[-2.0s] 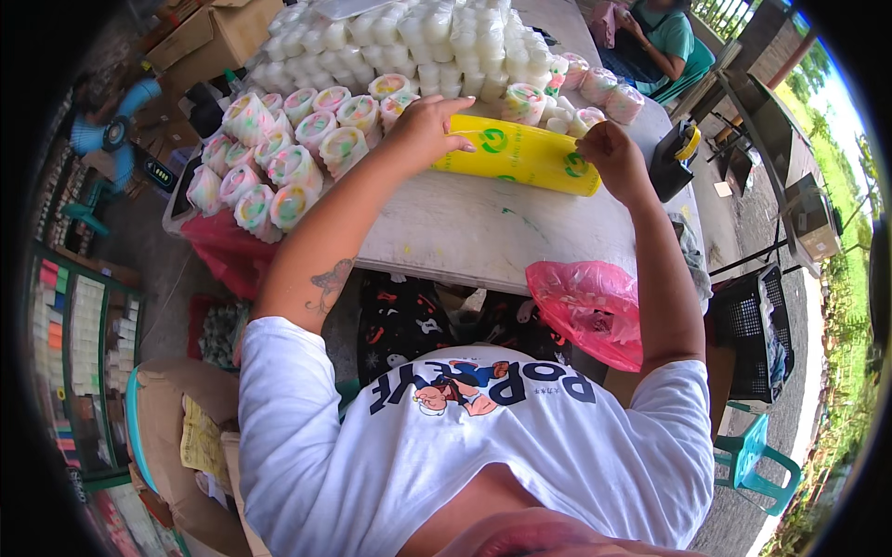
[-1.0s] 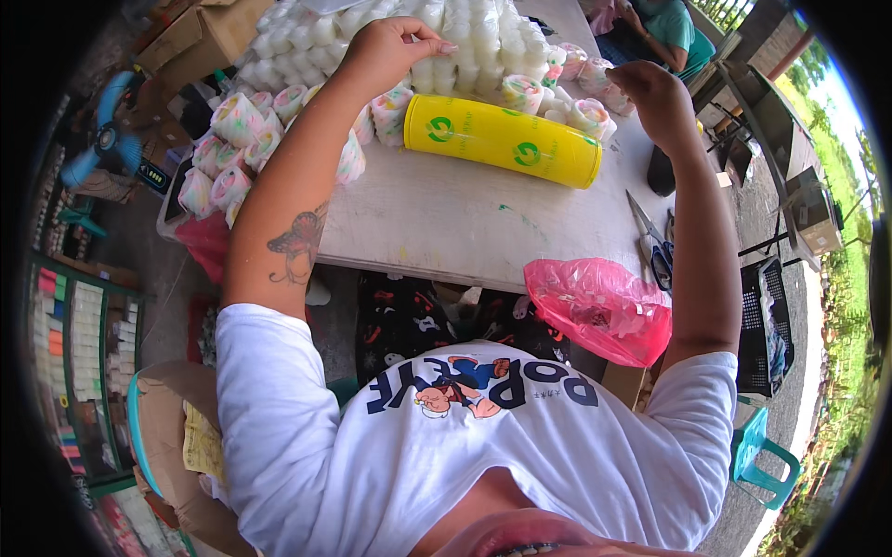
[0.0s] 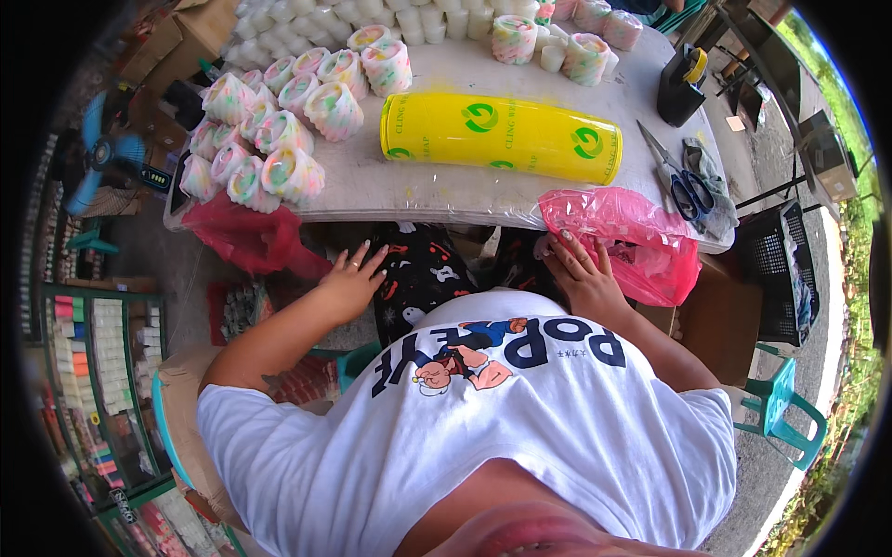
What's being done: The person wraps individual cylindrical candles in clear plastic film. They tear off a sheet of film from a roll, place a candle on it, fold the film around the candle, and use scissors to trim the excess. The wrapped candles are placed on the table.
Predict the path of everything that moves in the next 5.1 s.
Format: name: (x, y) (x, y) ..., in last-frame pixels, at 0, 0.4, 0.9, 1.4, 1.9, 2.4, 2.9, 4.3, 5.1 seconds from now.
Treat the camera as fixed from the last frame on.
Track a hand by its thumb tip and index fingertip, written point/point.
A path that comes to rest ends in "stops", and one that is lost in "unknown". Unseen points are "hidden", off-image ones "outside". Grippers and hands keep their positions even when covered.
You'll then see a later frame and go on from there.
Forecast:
yellow cling wrap roll: (502, 135) (501, 170) (486, 113) (477, 103) (489, 97) stops
pastel swirl cylindrical candle: (386, 67) (386, 67) (386, 67) (386, 67) (390, 49) (489, 167) (495, 178) (498, 162) (498, 162)
clear plastic film sheet: (474, 206) (484, 217) (479, 195) (496, 191) (493, 190) (462, 184) (468, 183) (494, 155) (519, 158)
left hand: (377, 297)/(389, 276) (547, 249)/(577, 239) (537, 260)/(572, 249) (549, 261)/(575, 247) (546, 260)/(569, 246) (544, 258)/(568, 247) (444, 253)/(466, 246) (439, 128)/(431, 123) (505, 141)/(497, 135)
right hand: (562, 287)/(546, 254) (591, 318)/(572, 292) (495, 138)/(482, 73) (450, 123)/(452, 55) (383, 69)/(409, 25) (507, 206)/(485, 134) (524, 215)/(505, 200) (526, 141)/(528, 136) (553, 125)/(560, 113)

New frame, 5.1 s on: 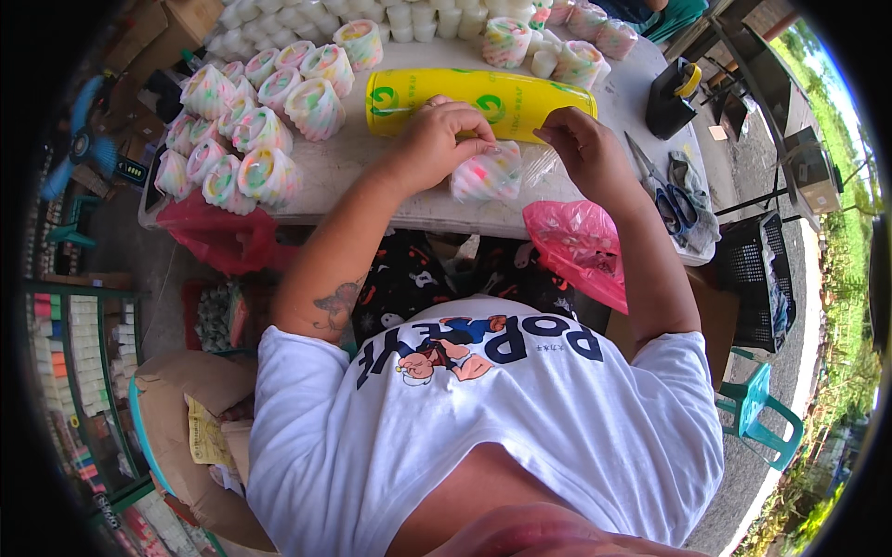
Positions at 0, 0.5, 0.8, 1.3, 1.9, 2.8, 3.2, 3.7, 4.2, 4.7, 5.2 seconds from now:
pastel swirl cylindrical candle: (486, 174) (486, 174) (480, 173) (479, 167) (497, 160) (501, 170) (501, 169) (511, 166) (516, 168) (517, 175) (520, 178)
blue-handled scissors: (663, 189) (663, 189) (663, 189) (663, 189) (663, 189) (663, 189) (663, 189) (663, 189) (657, 186) (649, 182) (579, 139)
clear plastic film sheet: (505, 167) (498, 161) (487, 170) (480, 168) (498, 162) (501, 171) (501, 171) (509, 167) (523, 164) (524, 170) (522, 176)
left hand: (491, 149)/(482, 142) (486, 149)/(481, 140) (485, 141)/(482, 131) (479, 214)/(476, 137) (492, 173)/(476, 123) (510, 195)/(512, 135) (503, 209)/(495, 141) (520, 207)/(513, 127) (514, 196)/(518, 139) (514, 202)/(519, 146) (514, 201)/(527, 145)
right hand: (542, 135)/(549, 123) (520, 138)/(519, 132) (499, 153)/(502, 141) (515, 200)/(494, 142) (514, 198)/(502, 138) (512, 203)/(501, 158) (521, 204)/(516, 126) (519, 189)/(504, 137) (672, 214)/(680, 211) (657, 212)/(648, 189) (577, 167)/(588, 155)

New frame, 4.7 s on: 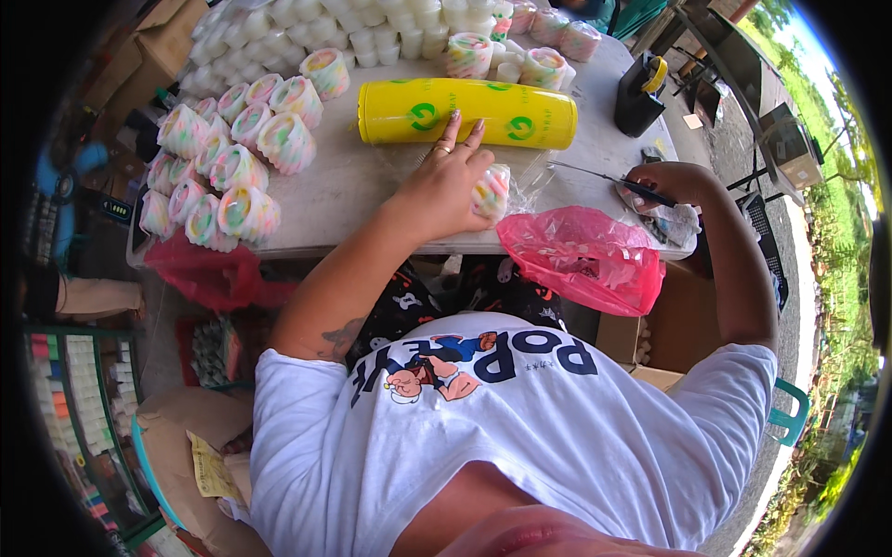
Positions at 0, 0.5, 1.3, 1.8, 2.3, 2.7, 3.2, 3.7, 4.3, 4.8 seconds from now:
pastel swirl cylindrical candle: (488, 192) (495, 194) (488, 204) (483, 172) (464, 191) (461, 218) (470, 190) (513, 212) (504, 194) (474, 182)
blue-handled scissors: (623, 182) (547, 149) (412, 134) (632, 189) (641, 204) stops
clear plastic film sheet: (495, 185) (495, 191) (483, 194) (485, 172) (464, 191) (461, 218) (470, 190) (513, 212) (504, 194) (474, 182)
left hand: (488, 218)/(489, 162) (489, 217)/(496, 160) (489, 230)/(493, 186) (483, 209)/(473, 142) (447, 196)/(469, 183) (466, 275)/(459, 185) (488, 232)/(490, 187) (521, 262)/(520, 218) (515, 239)/(492, 201) (496, 217)/(448, 164)
right hand: (634, 211)/(624, 189) (548, 177)/(559, 163) (441, 141)/(441, 126) (645, 209)/(657, 204) (510, 169)/(487, 209) (492, 220)/(477, 192) (499, 249)/(504, 173) (651, 87)/(646, 98) (622, 130)/(611, 133) (494, 171)/(519, 159)

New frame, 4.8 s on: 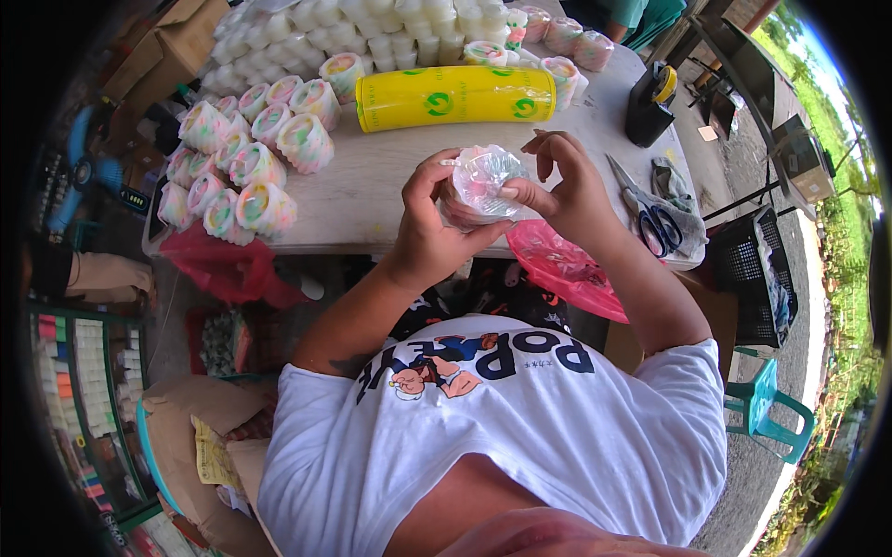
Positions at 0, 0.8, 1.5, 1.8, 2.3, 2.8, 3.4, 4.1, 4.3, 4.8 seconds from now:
pastel swirl cylindrical candle: (484, 187) (489, 192) (528, 230) (527, 210) (519, 211) (515, 213) (512, 210) (507, 193) (515, 195) (514, 193)
clear plastic film sheet: (484, 187) (483, 189) (519, 226) (522, 209) (514, 210) (512, 212) (512, 210) (507, 193) (515, 195) (514, 193)
left hand: (503, 221)/(458, 168) (508, 223)/(490, 134) (481, 220)/(478, 209) (480, 200)/(482, 189) (465, 189)/(472, 179) (480, 207)/(473, 200) (508, 266)/(499, 220) (506, 231)/(492, 200) (515, 231)/(504, 201) (516, 228)/(504, 200)
right hand: (503, 177)/(528, 165) (485, 221)/(502, 147) (579, 209)/(504, 184) (581, 219)/(515, 177) (593, 209)/(509, 175) (562, 181)/(497, 221) (542, 179)/(478, 204) (672, 105)/(679, 116) (661, 99)/(663, 109) (589, 153)/(576, 160)

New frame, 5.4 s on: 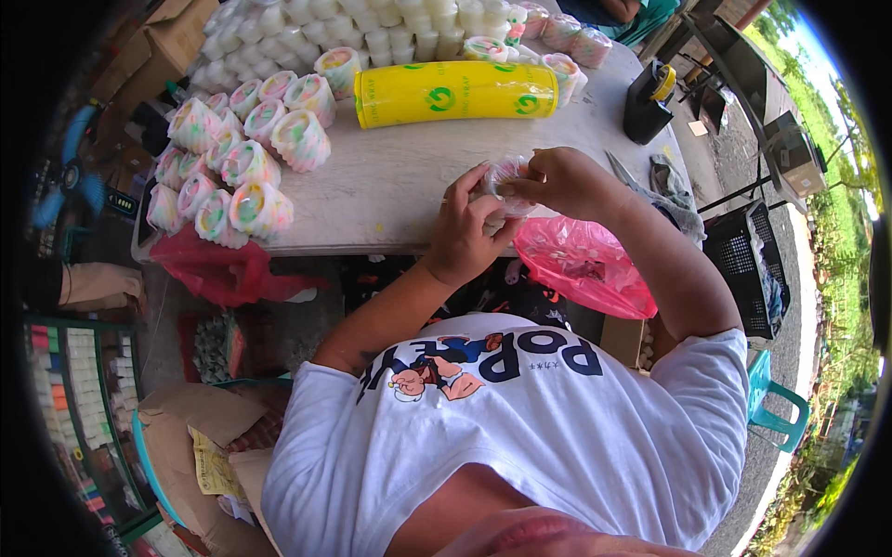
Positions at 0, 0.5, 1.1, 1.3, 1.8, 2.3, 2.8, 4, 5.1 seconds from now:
pastel swirl cylindrical candle: (507, 188) (504, 182) (626, 58) (605, 66) (628, 61) (632, 58) (620, 52) stops
clear plastic film sheet: (507, 188) (504, 182) (626, 58) (605, 66) (628, 61) (632, 58) (620, 52) stops
left hand: (516, 221)/(498, 192) (516, 216)/(489, 150) (522, 212)/(511, 147) (515, 214)/(508, 163) (529, 214)/(523, 172) (521, 217)/(516, 180) (522, 216)/(516, 185) (487, 110)/(489, 67) (472, 83)/(470, 66)
right hand: (505, 189)/(535, 190) (522, 168)/(508, 156) (605, 60)/(636, 53) (588, 63)/(626, 70) (613, 51)/(645, 54) (607, 63)/(624, 63) (618, 46)/(647, 56) (532, 99)/(538, 81) (531, 80)/(535, 84)

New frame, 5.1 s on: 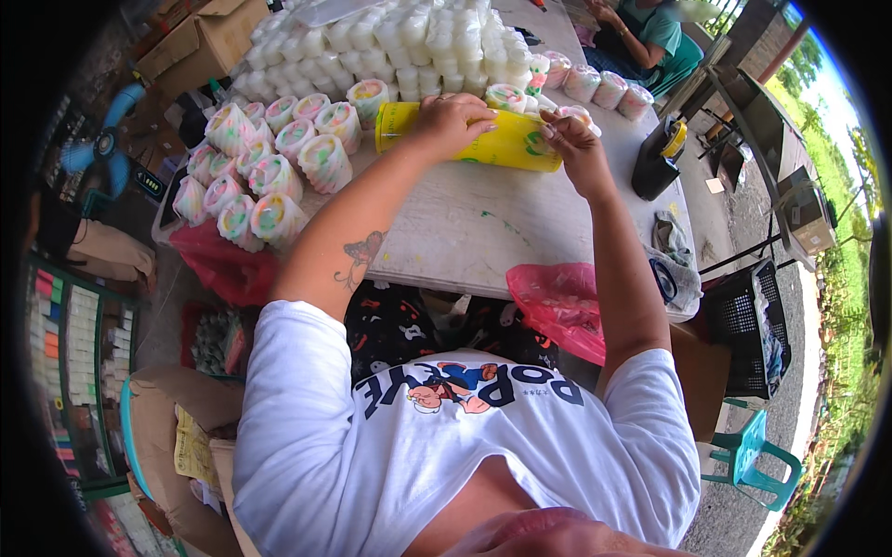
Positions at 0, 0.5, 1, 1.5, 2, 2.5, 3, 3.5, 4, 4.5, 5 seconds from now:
yellow cling wrap roll: (471, 136) (473, 139) (468, 142) (465, 143) (465, 143) (467, 145) (473, 146) (481, 128) (472, 151) (468, 192) (465, 209)
left hand: (489, 129)/(489, 113) (491, 113)/(490, 109) (456, 115)/(456, 110) (452, 105)/(456, 94) (453, 107)/(451, 107) (436, 123)/(435, 116) (427, 110)/(428, 109) (414, 55)/(415, 53) (404, 83)/(406, 78) (390, 314)/(397, 293) (503, 317)/(529, 294)
right hand: (545, 131)/(548, 135) (551, 123)/(548, 124) (548, 118)/(547, 121) (552, 114)/(551, 117) (554, 115)/(553, 118) (558, 117)/(557, 119) (564, 116)/(563, 119) (579, 62)/(577, 69) (602, 108)/(594, 111) (540, 327)/(529, 309) (527, 317)/(525, 275)

